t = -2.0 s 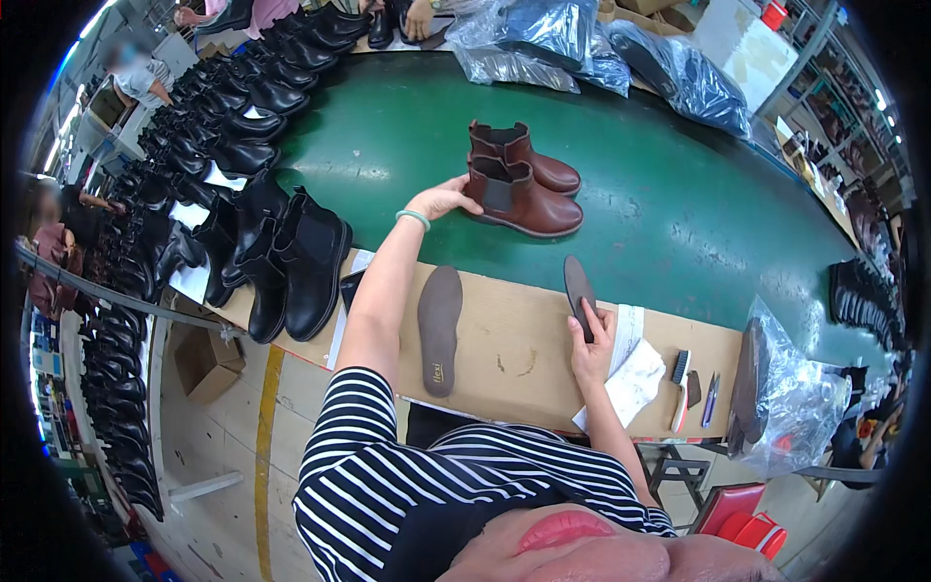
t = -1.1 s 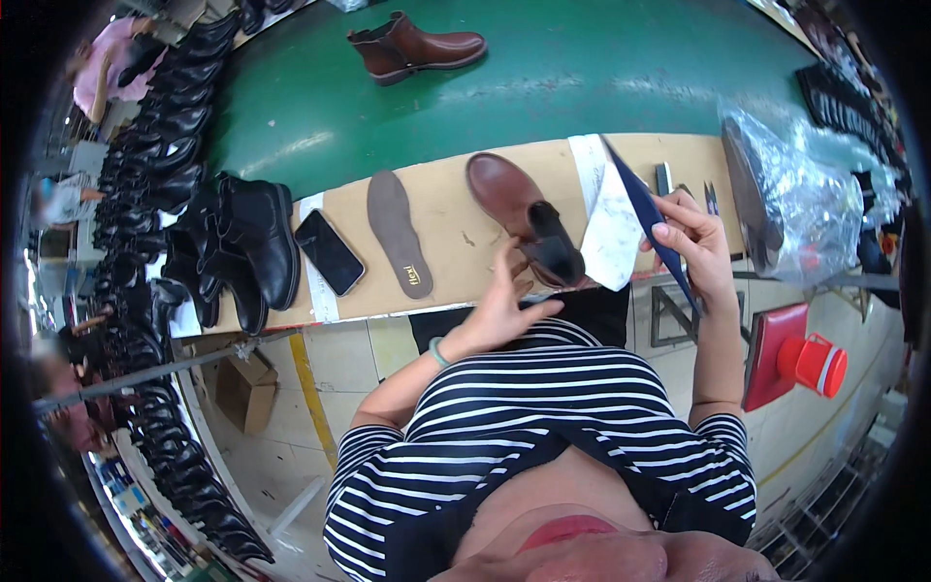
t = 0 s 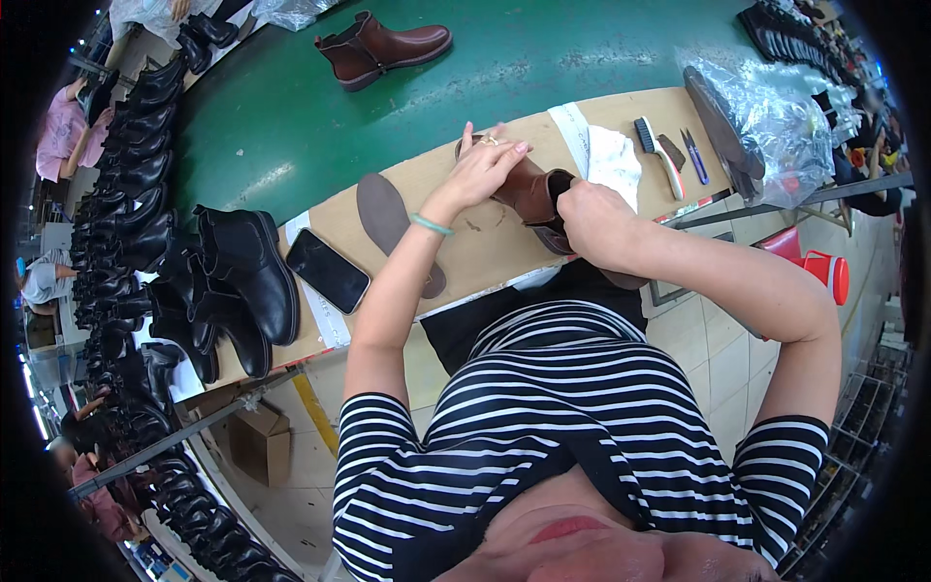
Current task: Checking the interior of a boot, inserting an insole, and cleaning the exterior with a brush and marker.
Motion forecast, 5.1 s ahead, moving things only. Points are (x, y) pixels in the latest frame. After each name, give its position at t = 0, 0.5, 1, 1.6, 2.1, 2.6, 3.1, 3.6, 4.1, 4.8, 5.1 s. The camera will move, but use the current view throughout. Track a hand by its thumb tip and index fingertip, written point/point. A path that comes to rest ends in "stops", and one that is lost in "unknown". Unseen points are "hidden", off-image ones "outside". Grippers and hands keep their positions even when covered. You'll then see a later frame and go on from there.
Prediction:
brown leather ankle boot: (529, 192) (533, 203) (533, 198) (534, 202) (537, 203) (533, 205) (530, 204) (531, 205) (529, 201) (553, 212) (550, 208)
gray-brown insole with blue underside: (617, 272) (621, 270) (601, 242) hidden hidden hidden hidden hidden hidden hidden hidden
left hand: (521, 150)/(522, 153) (514, 161)/(518, 173) (511, 156)/(519, 168) (517, 162)/(519, 168) (517, 162)/(522, 169) (511, 165)/(516, 172) (508, 164)/(516, 172) (507, 165)/(515, 171) (508, 161)/(514, 167) (520, 166)/(517, 173) (521, 165)/(517, 172)
right hand: (572, 225)/(573, 219) (575, 243)/(574, 231) (557, 209)/(558, 206) (555, 227)/(556, 212) (543, 228)/(541, 209) (599, 275)/(588, 249) (595, 280)/(588, 267) (570, 280)/(566, 250) (574, 284)/(564, 250) (581, 233)/(568, 214) (569, 230)/(563, 220)

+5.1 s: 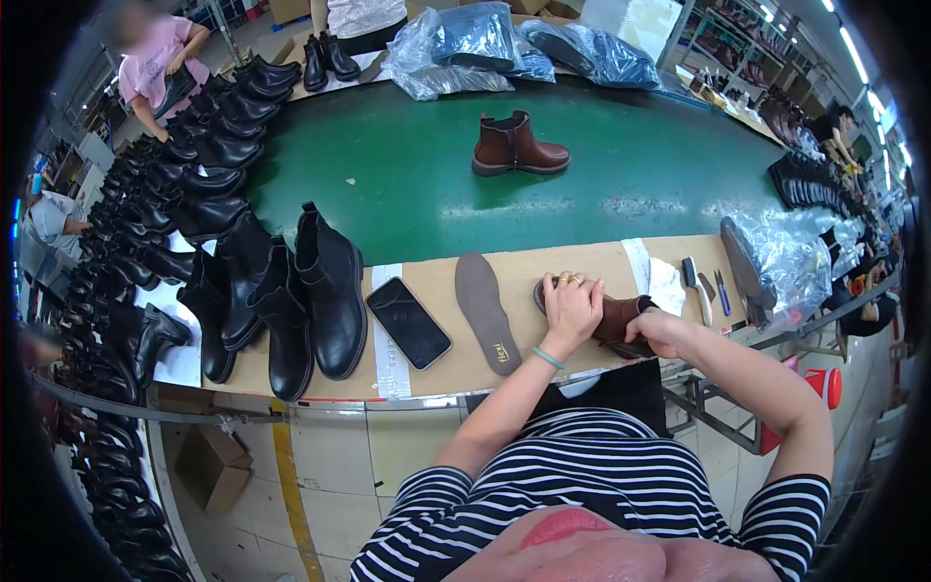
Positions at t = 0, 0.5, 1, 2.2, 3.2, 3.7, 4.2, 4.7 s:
brown leather ankle boot: (614, 322) (618, 332) (616, 321) (613, 314) (610, 330) (606, 326) (602, 261) (512, 168)
brown leather ankle boot: (516, 148) (516, 148) (516, 148) (516, 148) (516, 148) (516, 148) (535, 148) (418, 133)
left hand: (599, 282)/(591, 288) (602, 290)/(593, 297) (594, 289)/(587, 291) (591, 287)/(588, 290) (607, 294)/(599, 295) (594, 293)/(588, 291) (492, 151)/(491, 123) (416, 146)/(409, 138)
right hand: (627, 340)/(620, 333) (629, 352)/(615, 331) (658, 375)/(644, 341) (629, 352)/(629, 358) (593, 347)/(570, 334) (595, 353)/(582, 344) (605, 292)/(594, 287) (523, 182)/(519, 185)

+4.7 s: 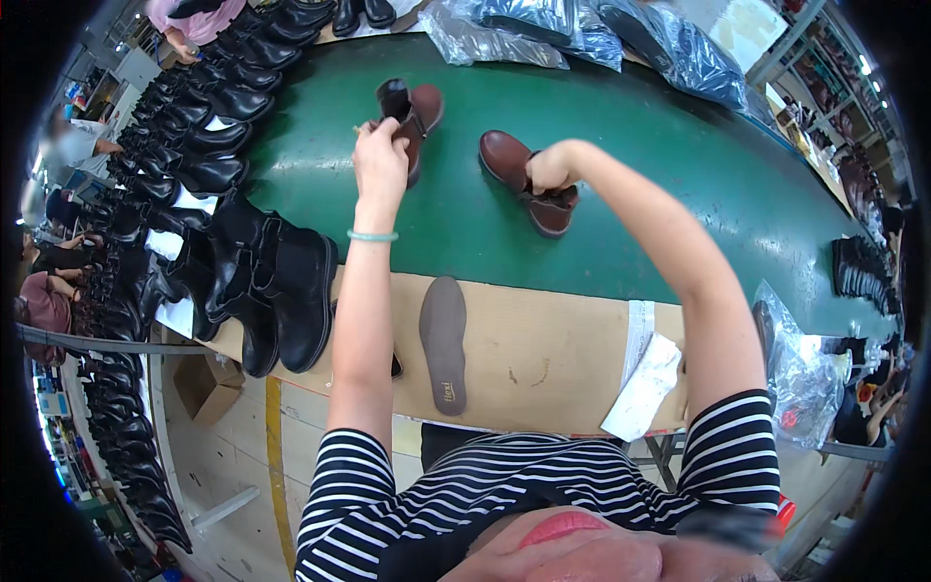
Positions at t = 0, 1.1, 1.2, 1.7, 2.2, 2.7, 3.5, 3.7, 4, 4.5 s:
brown leather ankle boot: (524, 178) (538, 213) stops
brown leather ankle boot: (410, 122) (469, 319) (496, 353) (503, 395) (503, 395) (484, 365) (503, 372) stops
gray-brown insole with blue underside: (444, 343) (652, 379) (657, 407) (565, 409) (594, 405) (551, 393) (649, 364) (620, 356) (582, 378) (621, 391)
left hand: (405, 138)/(397, 128) (545, 361)/(535, 347) (565, 393)/(559, 381) (549, 387)/(564, 353) (509, 401)/(525, 356) (514, 402)/(511, 376) (534, 372)/(540, 364) (523, 348)/(521, 346) (513, 345)/(508, 346) (533, 340)/(530, 337)
right hand: (536, 194)/(533, 194) (663, 306)/(663, 298) (646, 352)/(662, 330) (572, 433)/(597, 403) (624, 430)/(609, 403) (595, 422)/(588, 411) (654, 390)/(661, 362) (631, 373)/(631, 336) (610, 411)/(601, 391) (560, 408)/(558, 398)

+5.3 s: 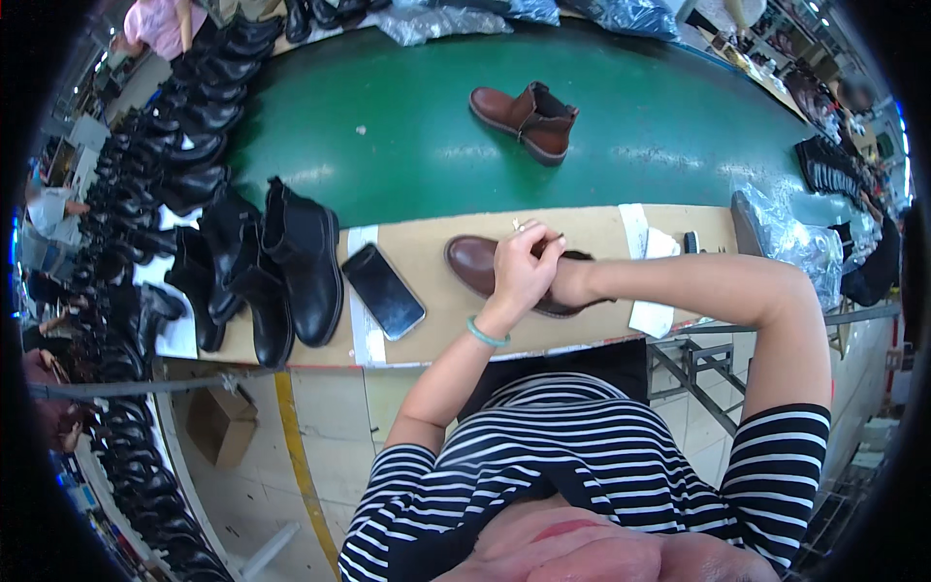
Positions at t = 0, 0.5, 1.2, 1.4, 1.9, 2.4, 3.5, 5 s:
brown leather ankle boot: (516, 274) (532, 278) (524, 281) (532, 278) (525, 278) (523, 278) (532, 281) (544, 295)
left hand: (558, 240)/(552, 243) (509, 227)/(509, 238) (505, 229)/(503, 240) (508, 228)/(506, 240) (502, 232)/(498, 243) (506, 229)/(501, 244) (504, 243)/(504, 249) (522, 244)/(517, 252)
right hand: (535, 295)/(530, 291) (552, 293)/(543, 285) (581, 306)/(588, 305) (573, 313)/(582, 295) (564, 319)/(573, 310) (548, 296)/(545, 296) (605, 321)/(598, 328) (593, 309)/(590, 304)

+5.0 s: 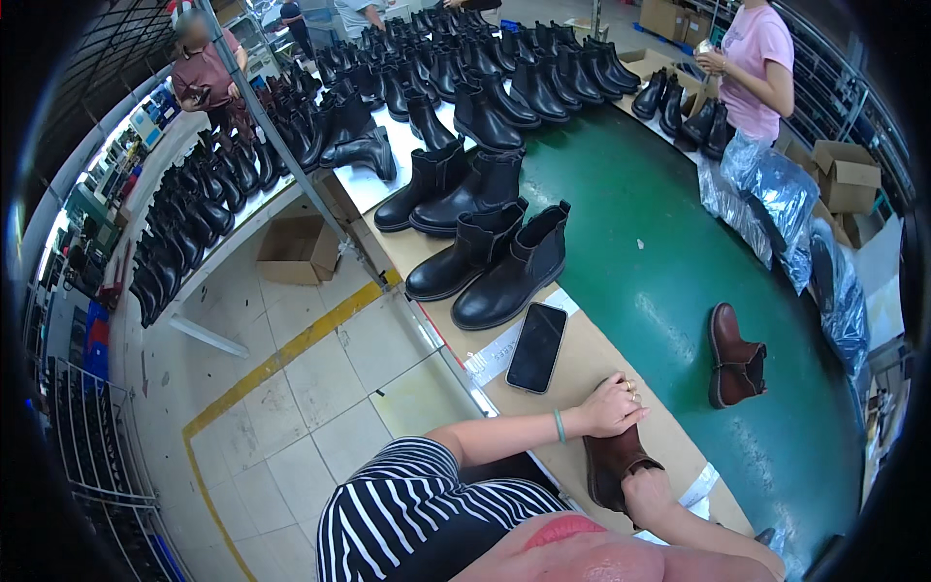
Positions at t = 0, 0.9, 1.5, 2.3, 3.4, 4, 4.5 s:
brown leather ankle boot: (617, 458) (623, 456) (613, 450) (613, 455) (617, 461) (622, 472) (647, 477)
left hand: (644, 414)/(633, 415) (648, 411)/(631, 412) (646, 407)/(635, 411) (640, 407)/(633, 412) (645, 421)/(634, 423) (654, 425)/(638, 428) (666, 426)/(651, 428)
right hand: (629, 499)/(632, 494) (626, 491)/(626, 482) (607, 516)/(605, 517) (624, 562)/(630, 527) (601, 504)/(600, 508) (627, 500)/(636, 481) (669, 498)/(677, 481)

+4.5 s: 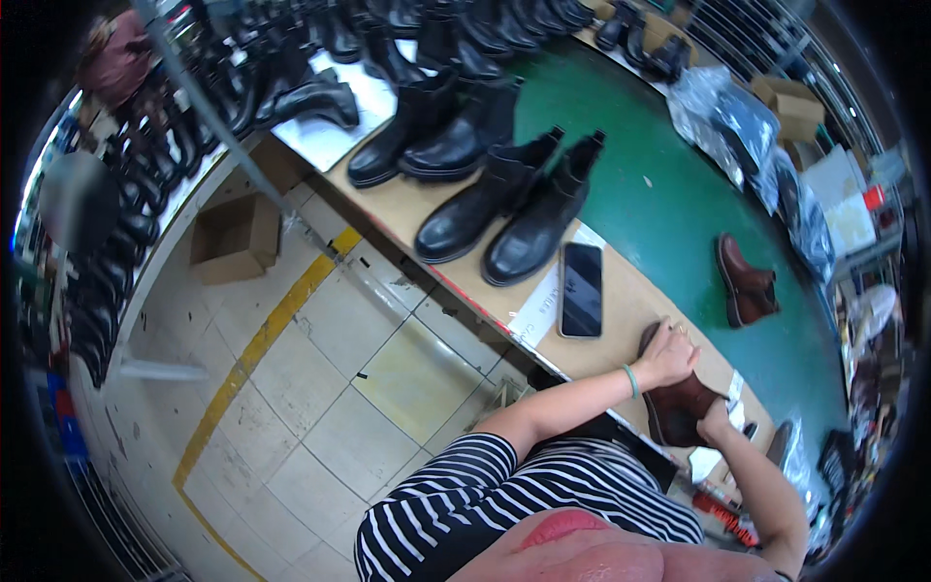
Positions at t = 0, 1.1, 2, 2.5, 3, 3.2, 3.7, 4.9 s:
brown leather ankle boot: (678, 403) (661, 389) (666, 402) (681, 393) (674, 393) (654, 380) (655, 390) (664, 380)
gray-brown insole with blue underside: hidden hidden (670, 429) (686, 423) (685, 418) (679, 417) (666, 416) hidden
left hand: (699, 353)/(682, 358) (681, 344)/(665, 351) (678, 350)/(671, 358) (670, 376)/(686, 361) (641, 422)/(691, 370) (642, 420)/(690, 371) (650, 412)/(681, 384) (666, 405)/(688, 373)
right hand: (696, 417)/(697, 400) (679, 419)/(671, 417) (716, 467)/(712, 458) (726, 468)/(722, 460) (710, 461)/(705, 447) (664, 437)/(660, 437) (746, 372)/(740, 365) (730, 342)/(735, 326)

